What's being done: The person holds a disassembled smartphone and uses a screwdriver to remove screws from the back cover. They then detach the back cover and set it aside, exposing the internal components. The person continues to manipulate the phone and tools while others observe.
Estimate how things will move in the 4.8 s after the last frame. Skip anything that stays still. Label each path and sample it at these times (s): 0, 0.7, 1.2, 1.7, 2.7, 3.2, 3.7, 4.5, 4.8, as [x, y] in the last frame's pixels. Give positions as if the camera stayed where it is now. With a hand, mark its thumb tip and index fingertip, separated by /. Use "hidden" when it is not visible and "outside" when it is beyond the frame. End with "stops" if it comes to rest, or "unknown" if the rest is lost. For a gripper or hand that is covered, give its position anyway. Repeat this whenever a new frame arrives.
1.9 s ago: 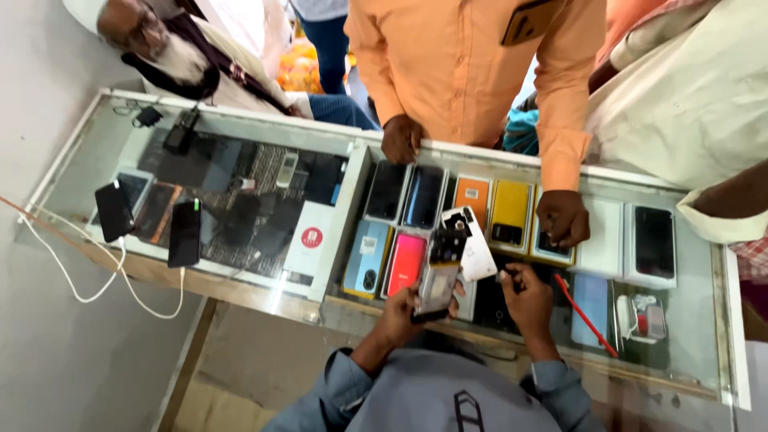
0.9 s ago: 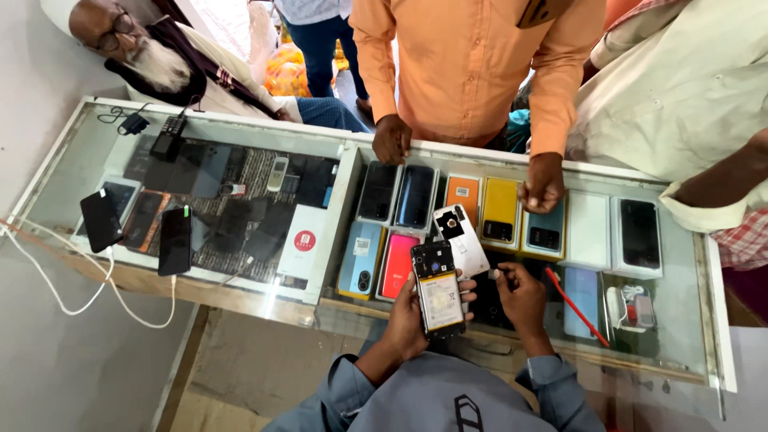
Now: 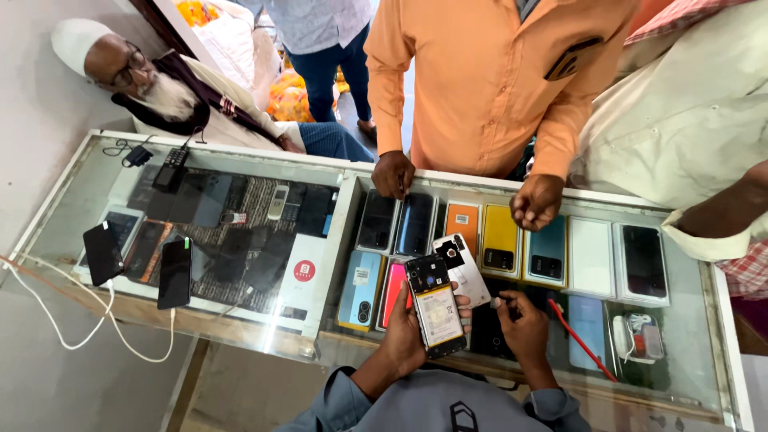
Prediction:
opened black smartphone with exposed battery: [436, 306] [428, 307] [420, 303] [414, 305] [422, 302] [463, 258] [457, 276] [459, 286] [457, 286]
left hand: [401, 277]/[458, 283] [396, 278]/[444, 281] [410, 288]/[422, 292] [407, 290]/[419, 293] [408, 285]/[426, 291] [399, 274]/[458, 246] [426, 290]/[457, 262] [431, 292]/[457, 268] [434, 291]/[454, 271]
right hand: [497, 299]/[503, 294] [496, 304]/[503, 298] [499, 302]/[505, 296] [498, 299]/[502, 292] [438, 322]/[455, 300] [447, 313]/[479, 260] [431, 331]/[478, 282] [477, 328]/[496, 310] [475, 327]/[492, 312]

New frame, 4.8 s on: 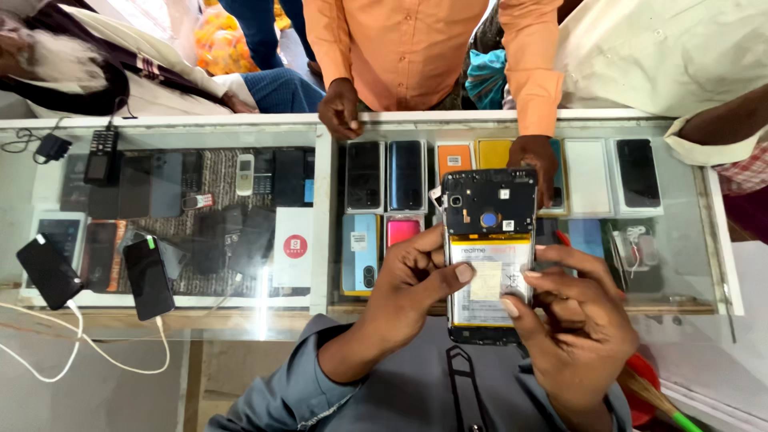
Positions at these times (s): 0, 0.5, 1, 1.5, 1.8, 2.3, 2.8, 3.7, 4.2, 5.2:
opened black smartphone with exposed battery: [490, 257] [492, 260] [485, 263] [443, 266] [439, 264] [442, 262] [414, 259] [415, 264] [444, 246] [463, 260]
left hand: [466, 269]/[483, 239] [474, 269]/[489, 244] [469, 270]/[482, 242] [433, 264]/[441, 250] [433, 264]/[436, 248] [422, 250]/[425, 247] [400, 245]/[403, 245] [403, 250]/[405, 250] [426, 227]/[429, 227] [396, 237]/[436, 258]
right hand: [514, 298]/[533, 280] [513, 300]/[532, 283] [507, 299]/[523, 280] [476, 294]/[489, 266] [465, 295]/[457, 286] [478, 287]/[470, 285] [468, 261]/[462, 257] [512, 240]/[516, 239] [493, 265]/[482, 252] [533, 279]/[520, 251]

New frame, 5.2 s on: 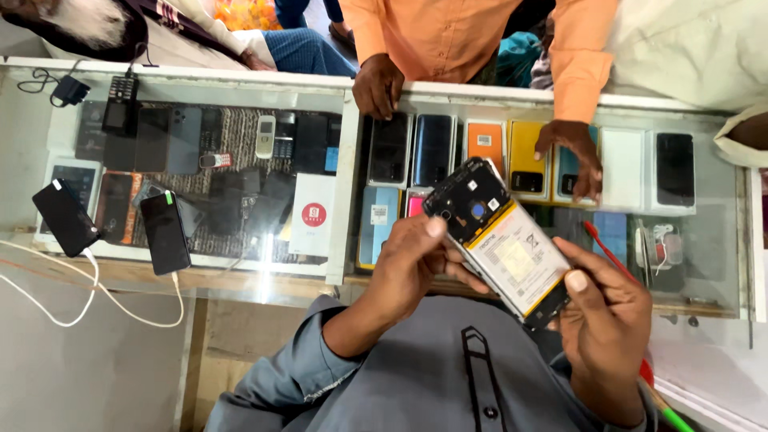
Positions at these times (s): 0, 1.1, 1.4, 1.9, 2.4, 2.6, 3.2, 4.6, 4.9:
opened black smartphone with exposed battery: [502, 245] [518, 249] [510, 242] [502, 235] [499, 225] [493, 220] [479, 288] [504, 255] [502, 257]
left hand: [439, 215]/[475, 240] [471, 242]/[500, 223] [476, 235]/[488, 217] [476, 214]/[478, 212] [474, 209]/[475, 203] [468, 216]/[466, 197] [493, 209]/[552, 268] [521, 250]/[525, 215] [521, 250]/[526, 219]
right hand: [572, 272]/[560, 242] [584, 287]/[571, 252] [569, 291]/[565, 257] [567, 291]/[558, 246] [568, 279]/[556, 240] [561, 270]/[552, 242] [533, 252]/[517, 241] [531, 253]/[531, 231] [529, 257]/[528, 234]

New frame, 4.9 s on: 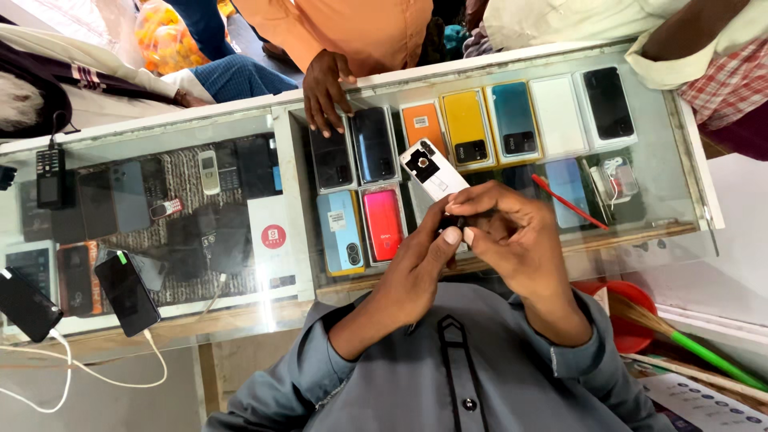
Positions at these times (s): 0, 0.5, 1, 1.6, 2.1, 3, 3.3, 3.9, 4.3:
opened black smartphone with exposed battery: [442, 240] [429, 268] [427, 281] [424, 285] [425, 287] [372, 260] [392, 267] [534, 328] outside
left hand: [455, 230]/[459, 196] [437, 217]/[464, 202] [423, 212]/[474, 246] [431, 219]/[474, 248] [432, 218]/[479, 247] [329, 197]/[400, 197] [352, 204]/[422, 204] [523, 251]/[590, 288] [687, 345]/outside
right hand: [466, 234]/[458, 212] [477, 227]/[468, 199] [458, 230]/[465, 215] [454, 236]/[464, 227] [453, 231]/[469, 235] [542, 219]/[548, 214] [495, 234]/[499, 227] [586, 303]/[591, 297] outside

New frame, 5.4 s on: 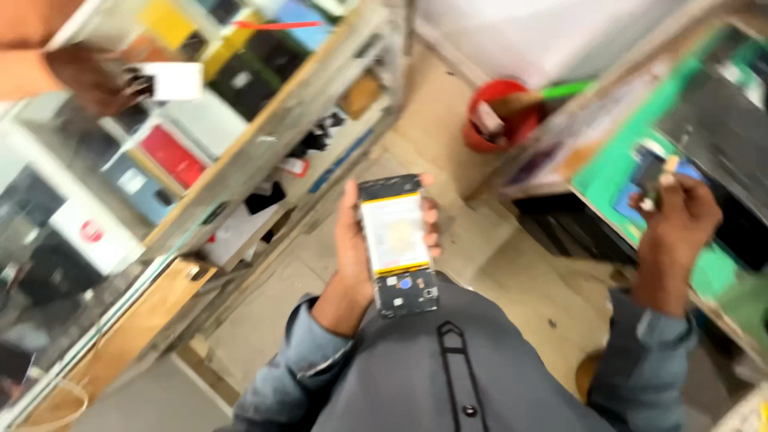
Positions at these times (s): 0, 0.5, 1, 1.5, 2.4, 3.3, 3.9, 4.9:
opened black smartphone with exposed battery: [397, 245] [262, 302] [206, 322] [249, 245] [187, 203] [197, 197] [195, 193] [186, 187]
green and yellow screwdriver: [661, 178] [380, 234] [301, 243] [296, 168] [209, 127] [246, 126] [234, 120] [254, 117]
left hand: [347, 182]/[427, 182] [174, 250]/[286, 215] [109, 300]/[223, 234] [197, 228]/[245, 168] [112, 143]/[199, 126] [135, 137]/[213, 128] [136, 124]/[213, 124] [123, 115]/[204, 121]
right hand: [665, 178]/[665, 179] [380, 243]/[375, 222] [304, 239]/[297, 226] [296, 174]/[296, 156] [207, 135]/[205, 116] [233, 129]/[259, 124] [226, 122]/[219, 81] [243, 119]/[245, 98]

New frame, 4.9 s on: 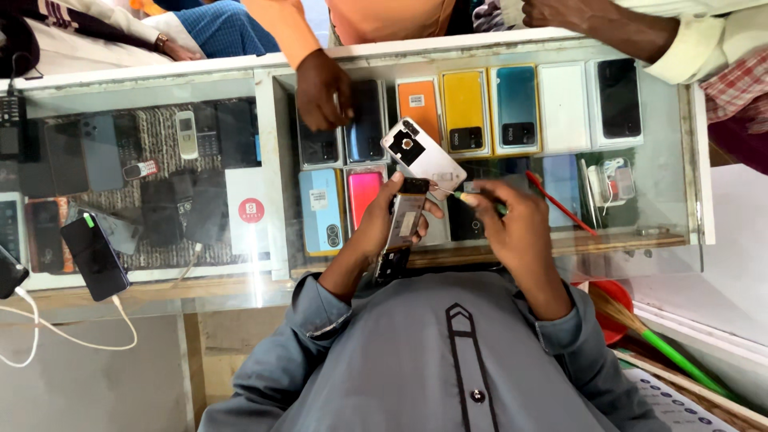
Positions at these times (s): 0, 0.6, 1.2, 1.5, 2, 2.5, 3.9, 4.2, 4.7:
opened black smartphone with exposed battery: [402, 230] [400, 223] [402, 198] [402, 194] [398, 217] [402, 217] [401, 219] [402, 219] [401, 211]
green and yellow screwdriver: [476, 200] [473, 195] [478, 200] [486, 183] [465, 188] [472, 191] [468, 182] stops
left hand: [395, 170]/[433, 189] [395, 167]/[432, 192] [385, 146]/[431, 166] [384, 144]/[434, 154] [378, 156]/[435, 164] [404, 172]/[437, 171] [397, 162]/[434, 177] [398, 161]/[433, 180] [389, 153]/[430, 171]
right hand: [469, 199]/[475, 185] [467, 199]/[473, 186] [469, 201]/[476, 194] [478, 182]/[485, 174] [456, 186]/[461, 177] [462, 188]/[472, 180] [456, 187]/[470, 161] [462, 184]/[467, 171] [466, 189]/[474, 172]

